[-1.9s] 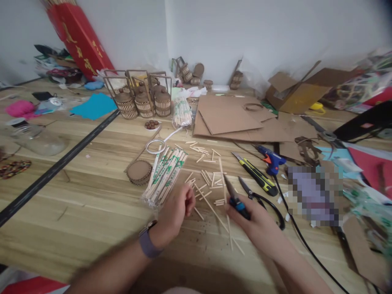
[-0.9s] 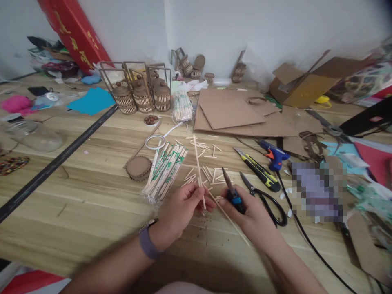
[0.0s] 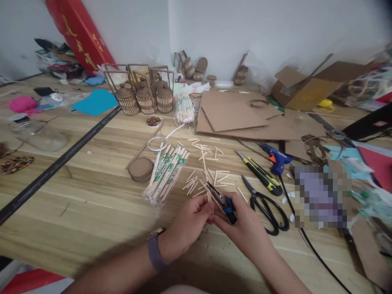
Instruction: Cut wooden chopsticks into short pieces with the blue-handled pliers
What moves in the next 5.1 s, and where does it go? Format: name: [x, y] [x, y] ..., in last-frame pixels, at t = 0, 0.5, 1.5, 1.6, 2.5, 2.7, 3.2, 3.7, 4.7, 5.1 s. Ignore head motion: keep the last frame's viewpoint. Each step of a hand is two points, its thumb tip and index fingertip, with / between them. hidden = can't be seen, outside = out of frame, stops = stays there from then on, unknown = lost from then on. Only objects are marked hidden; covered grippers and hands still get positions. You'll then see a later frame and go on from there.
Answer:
blue-handled pliers: [226, 205] [233, 212] [232, 210] [230, 208] [250, 234] [241, 233] [240, 234] [241, 231] [237, 231] [237, 232]
wooden chopstick: [206, 178] [193, 160] [207, 175] [207, 178] [222, 192] [228, 201] [229, 201] [222, 194] [230, 206] [231, 205]
small bunch of short chopstick pieces: hidden hidden hidden hidden [215, 216] [217, 222] [217, 223] [213, 216] [218, 225] [218, 225]
left hand: [219, 201]/[220, 211] [209, 188]/[208, 200] [220, 199]/[219, 204] [222, 201]/[220, 206] [224, 218]/[225, 223] [230, 231]/[229, 238] [230, 232]/[226, 239] [224, 221]/[225, 226] [233, 235]/[229, 247] [231, 235]/[232, 248]
right hand: [213, 213]/[215, 199] [224, 204]/[221, 216] [219, 216]/[222, 200] [215, 214]/[219, 199] [247, 247]/[233, 233] [239, 250]/[227, 241] [243, 250]/[230, 245] [248, 249]/[229, 238] [240, 251]/[223, 236] [240, 255]/[226, 240]

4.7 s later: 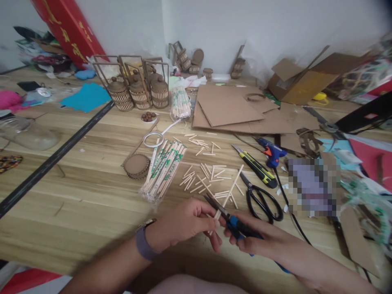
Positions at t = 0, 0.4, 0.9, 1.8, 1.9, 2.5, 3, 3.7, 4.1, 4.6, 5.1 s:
blue-handled pliers: [234, 224] [234, 224] [233, 221] [233, 224] [231, 220] [231, 200] [222, 199] [219, 202] [241, 201] [243, 204] [224, 211]
wooden chopstick: [227, 199] [228, 199] [227, 196] [226, 201] [227, 195] [231, 195] [230, 198] [233, 196] [241, 198] [238, 197] [227, 202]
small bunch of short chopstick pieces: [215, 218] [216, 219] [214, 215] [215, 215] [214, 211] [213, 207] hidden hidden [218, 214] [207, 195] [212, 212]
left hand: [230, 228]/[226, 238] [228, 228]/[229, 240] [222, 220]/[227, 233] [219, 220]/[226, 234] [217, 213]/[221, 225] [211, 207]/[212, 220] [205, 206]/[202, 215] [203, 207]/[201, 215] [218, 212]/[214, 229] [213, 195]/[212, 209] [220, 211]/[217, 224]
right hand: [236, 242]/[220, 228] [237, 246]/[223, 232] [235, 242]/[217, 223] [234, 246]/[224, 233] [231, 242]/[219, 225] [225, 200]/[222, 200] [223, 203]/[222, 205] [223, 206]/[220, 205] [225, 203]/[228, 209] [229, 203]/[226, 202] [220, 216]/[208, 190]

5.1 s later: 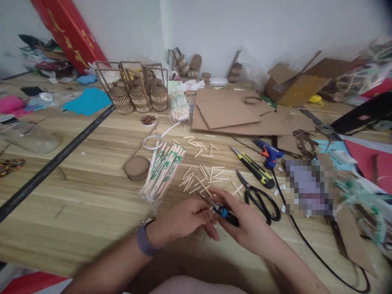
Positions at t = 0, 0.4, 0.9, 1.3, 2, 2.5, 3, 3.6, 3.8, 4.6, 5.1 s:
blue-handled pliers: [222, 212] [221, 209] [211, 209] [240, 217] [232, 226] [231, 225] [232, 225] [231, 223] [231, 223] [244, 209] [222, 194]
wooden chopstick: [225, 203] [220, 200] [212, 190] [210, 191] [222, 205] [222, 205] [223, 208] [222, 205] [222, 205] [209, 186] [214, 199]
small bunch of short chopstick pieces: [211, 212] [208, 208] [206, 204] [205, 200] [214, 214] [214, 214] [216, 216] [214, 212] [214, 212] [202, 194] [207, 204]
left hand: [218, 212]/[215, 225] [218, 209]/[214, 221] [210, 208]/[218, 206] [213, 199]/[213, 213] [219, 216]/[220, 230] [220, 218]/[221, 232] [220, 219]/[221, 233] [222, 209]/[221, 228] [222, 209]/[221, 226] [206, 193]/[207, 208] [206, 205]/[203, 211]
right hand: [218, 216]/[207, 191] [216, 213]/[207, 191] [209, 215]/[205, 191] [228, 222]/[222, 217] [226, 238]/[221, 233] [226, 238]/[219, 231] [225, 236]/[222, 235] [225, 237]/[222, 231] [225, 237]/[221, 231] [233, 211]/[234, 215] [218, 197]/[217, 196]

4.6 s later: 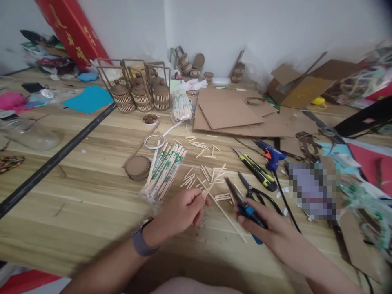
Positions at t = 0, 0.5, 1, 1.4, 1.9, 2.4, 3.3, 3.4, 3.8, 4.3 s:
blue-handled pliers: [246, 212] [223, 195] [229, 197] [229, 204] [221, 208] [216, 206] [244, 230] [240, 230] [234, 227] [234, 227]
wooden chopstick: [211, 187] [215, 200] [220, 202] [218, 211] hidden hidden [214, 201] [216, 203] [220, 209] [221, 209]
small bunch of short chopstick pieces: [203, 195] [209, 205] [210, 208] [209, 202] hidden hidden [210, 203] [212, 207] [214, 213] [215, 214]
left hand: [207, 194]/[208, 209] [208, 206]/[204, 212] [211, 211]/[207, 223] [215, 201]/[213, 216] [220, 212]/[220, 224] [217, 198]/[217, 209] [216, 204]/[217, 215] [220, 208]/[220, 221] [223, 216]/[223, 232] [221, 219]/[221, 233]
right hand: [235, 213]/[236, 217] [219, 198]/[218, 197] [221, 200]/[224, 205] [221, 206]/[219, 209] [220, 215]/[206, 198] [206, 212]/[208, 189] [236, 232]/[228, 229] [232, 235]/[225, 233] [225, 235]/[216, 227] [225, 237]/[218, 230]

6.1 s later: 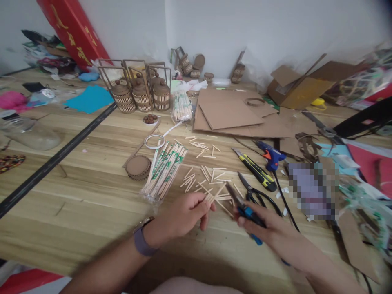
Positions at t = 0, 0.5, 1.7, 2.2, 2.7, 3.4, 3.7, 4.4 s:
blue-handled pliers: [245, 212] [227, 204] [240, 204] [226, 201] [216, 207] [227, 200] [224, 203] [250, 196]
wooden chopstick: [214, 198] [217, 207] [227, 213] hidden hidden hidden hidden hidden
wooden chopstick: [224, 207] [224, 207] [224, 207] [224, 207] [224, 207] [224, 207] [222, 206] [243, 201]
small bunch of short chopstick pieces: [208, 200] [212, 209] [207, 198] [210, 202] [205, 208] [198, 186] [198, 186] hidden
left hand: [213, 201]/[214, 213] [212, 212]/[211, 218] [212, 199]/[210, 213] [220, 203]/[216, 217] [219, 201]/[217, 209] [203, 186]/[202, 198] [200, 187]/[197, 199] [207, 193]/[211, 199]
right hand: [234, 215]/[235, 219] [226, 206]/[224, 207] [225, 207]/[228, 214] [215, 206]/[215, 196] [205, 216]/[210, 186] [222, 205]/[218, 194] [227, 210]/[217, 197] [235, 197]/[234, 196]

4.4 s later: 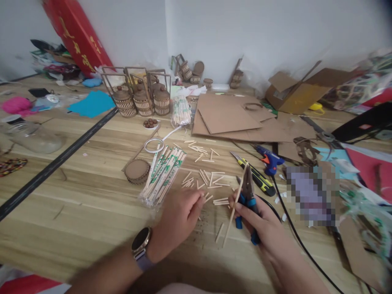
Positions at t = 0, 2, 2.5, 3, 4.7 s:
blue-handled pliers: [248, 201] [235, 205] [234, 210] [234, 211] hidden
wooden chopstick: [235, 205] [224, 219] [226, 225] [225, 226] [220, 204]
right hand: [232, 201]/[232, 200] [219, 206]/[222, 196] [216, 211]/[218, 203] [221, 208]/[218, 206] unknown

